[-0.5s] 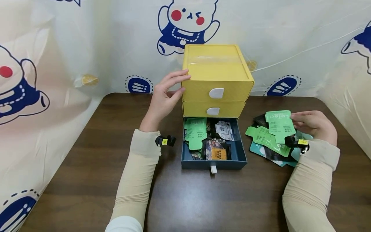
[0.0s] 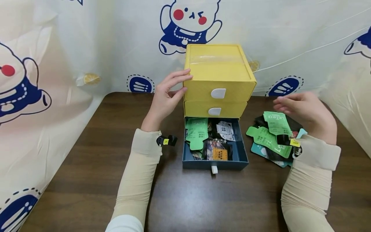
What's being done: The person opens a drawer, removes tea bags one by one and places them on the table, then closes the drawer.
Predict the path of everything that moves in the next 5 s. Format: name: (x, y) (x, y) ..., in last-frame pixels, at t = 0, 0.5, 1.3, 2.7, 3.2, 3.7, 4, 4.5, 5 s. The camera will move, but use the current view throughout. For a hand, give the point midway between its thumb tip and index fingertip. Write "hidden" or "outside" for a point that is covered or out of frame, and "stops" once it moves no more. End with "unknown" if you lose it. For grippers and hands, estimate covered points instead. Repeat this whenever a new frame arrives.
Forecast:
black tea bag with orange label: (218, 151) (218, 151) (219, 152) (224, 143) (243, 132) (261, 126) (266, 125) (257, 131) (257, 131)
right hand: (269, 102) (219, 121) (207, 139) (213, 131) (232, 119) (251, 114) (260, 114) (265, 111) (230, 117)

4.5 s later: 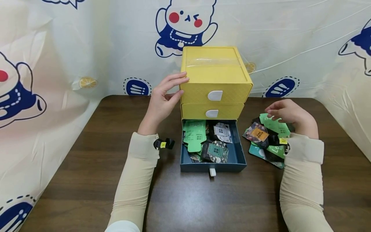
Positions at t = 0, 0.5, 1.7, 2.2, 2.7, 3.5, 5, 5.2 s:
black tea bag with teal label: (215, 152) (215, 152) (219, 156) (219, 156) (223, 154) (225, 149) (268, 128) (263, 132)
right hand: (262, 112) (228, 119) (200, 140) (202, 146) (205, 148) (211, 134) (269, 114) (268, 111)

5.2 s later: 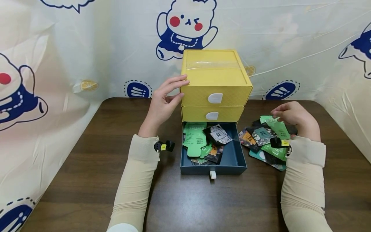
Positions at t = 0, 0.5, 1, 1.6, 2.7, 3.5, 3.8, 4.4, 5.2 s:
black tea bag with white label: (219, 134) (219, 134) (217, 136) (222, 149) (224, 157) (227, 148) (241, 140) (275, 127) (283, 135)
right hand: (268, 113) (224, 122) (204, 133) (206, 139) (210, 147) (216, 131) (233, 122) (274, 112) (287, 118)

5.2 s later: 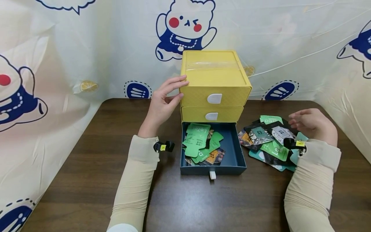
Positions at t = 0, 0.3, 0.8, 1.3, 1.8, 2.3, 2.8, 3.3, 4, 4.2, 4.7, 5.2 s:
green bottle-shaped tea packet: (197, 139) (197, 139) (197, 139) (197, 139) (194, 143) (199, 150) (206, 150) (208, 153) (209, 149) (211, 145) (232, 137) (264, 133)
right hand: (286, 118) (280, 110) (236, 113) (203, 132) (184, 138) (190, 145) (194, 147) (198, 143) (205, 136) (208, 133) (232, 126) (265, 123)

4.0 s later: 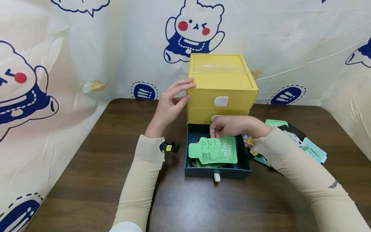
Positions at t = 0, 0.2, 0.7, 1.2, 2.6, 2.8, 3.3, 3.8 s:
green bottle-shaped tea packet: (215, 150) (218, 147) (239, 139) (271, 136) (280, 135) stops
right hand: (210, 138) (214, 135) (238, 128) (271, 127) (254, 121) (238, 125) (200, 139) (201, 144)

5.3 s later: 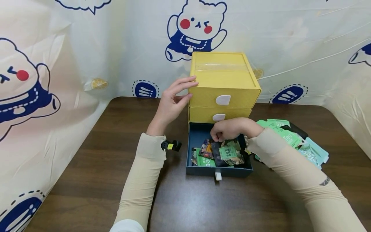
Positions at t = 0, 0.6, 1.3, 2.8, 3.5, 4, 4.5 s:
black tea bag with green label: (227, 153) (231, 148) (260, 142) (258, 169) stops
right hand: (214, 141) (218, 134) (251, 127) (243, 131) (203, 138) (200, 146) (202, 150)

